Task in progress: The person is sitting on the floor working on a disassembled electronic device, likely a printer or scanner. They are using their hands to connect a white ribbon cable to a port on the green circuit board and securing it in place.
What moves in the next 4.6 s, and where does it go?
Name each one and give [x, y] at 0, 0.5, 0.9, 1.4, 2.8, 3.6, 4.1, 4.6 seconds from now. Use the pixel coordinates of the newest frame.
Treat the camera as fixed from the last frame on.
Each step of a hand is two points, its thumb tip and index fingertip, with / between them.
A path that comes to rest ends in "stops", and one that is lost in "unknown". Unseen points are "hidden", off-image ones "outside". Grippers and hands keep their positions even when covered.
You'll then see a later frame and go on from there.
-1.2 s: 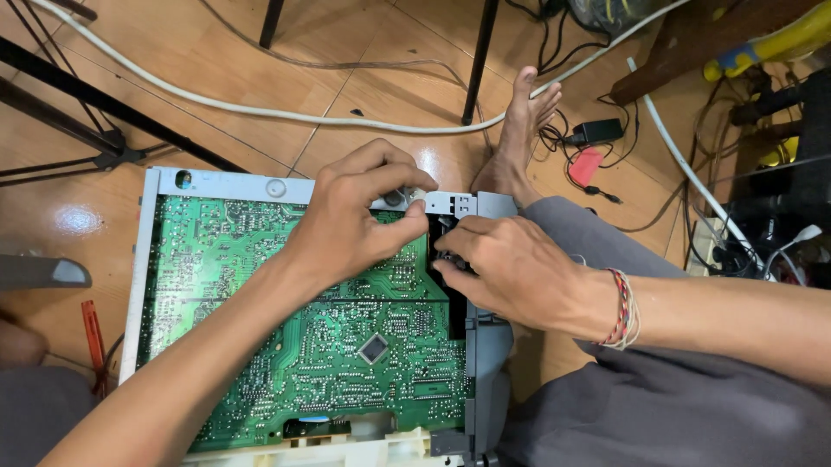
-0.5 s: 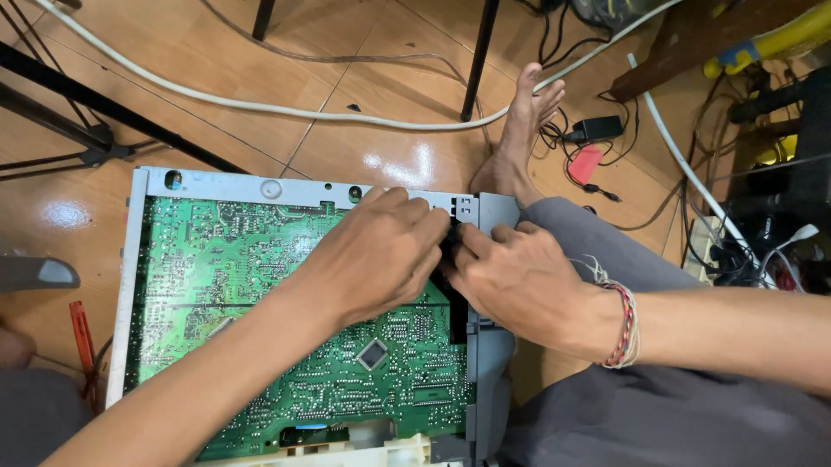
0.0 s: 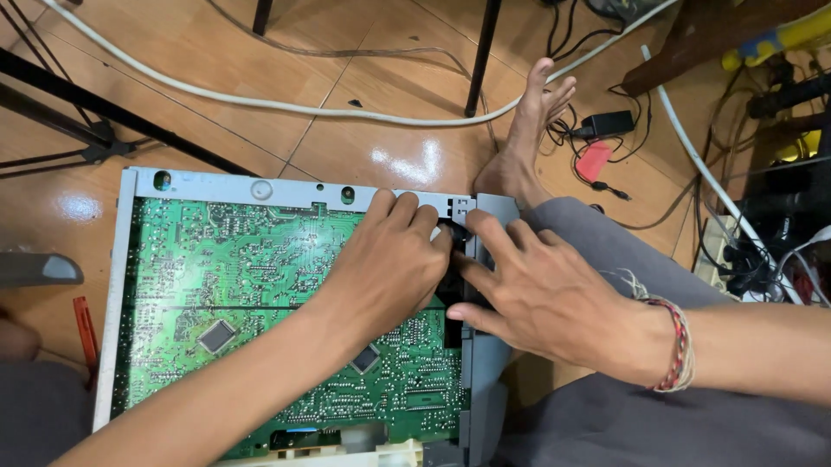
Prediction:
left hand: [434, 251]/[423, 238] [431, 258]/[427, 252] [366, 259]/[381, 230] [450, 256]/[448, 230] [436, 253]/[436, 246] [454, 257]/[453, 249] [442, 255]/[455, 251] [448, 238]/[450, 237]
right hand: [456, 305]/[480, 259] [463, 305]/[469, 266] [479, 238]/[469, 220] [473, 246]/[488, 212] [503, 222]/[495, 197] stops

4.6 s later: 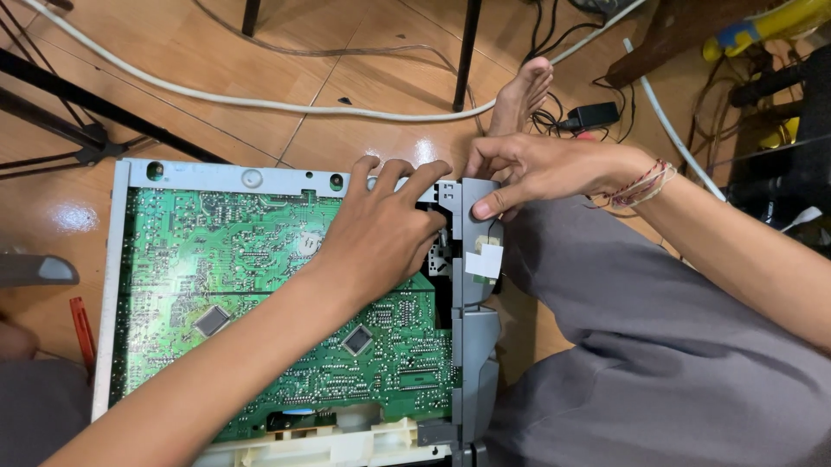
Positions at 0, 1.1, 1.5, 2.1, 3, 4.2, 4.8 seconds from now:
right hand: [483, 209]/[474, 184] [469, 215]/[457, 193] stops

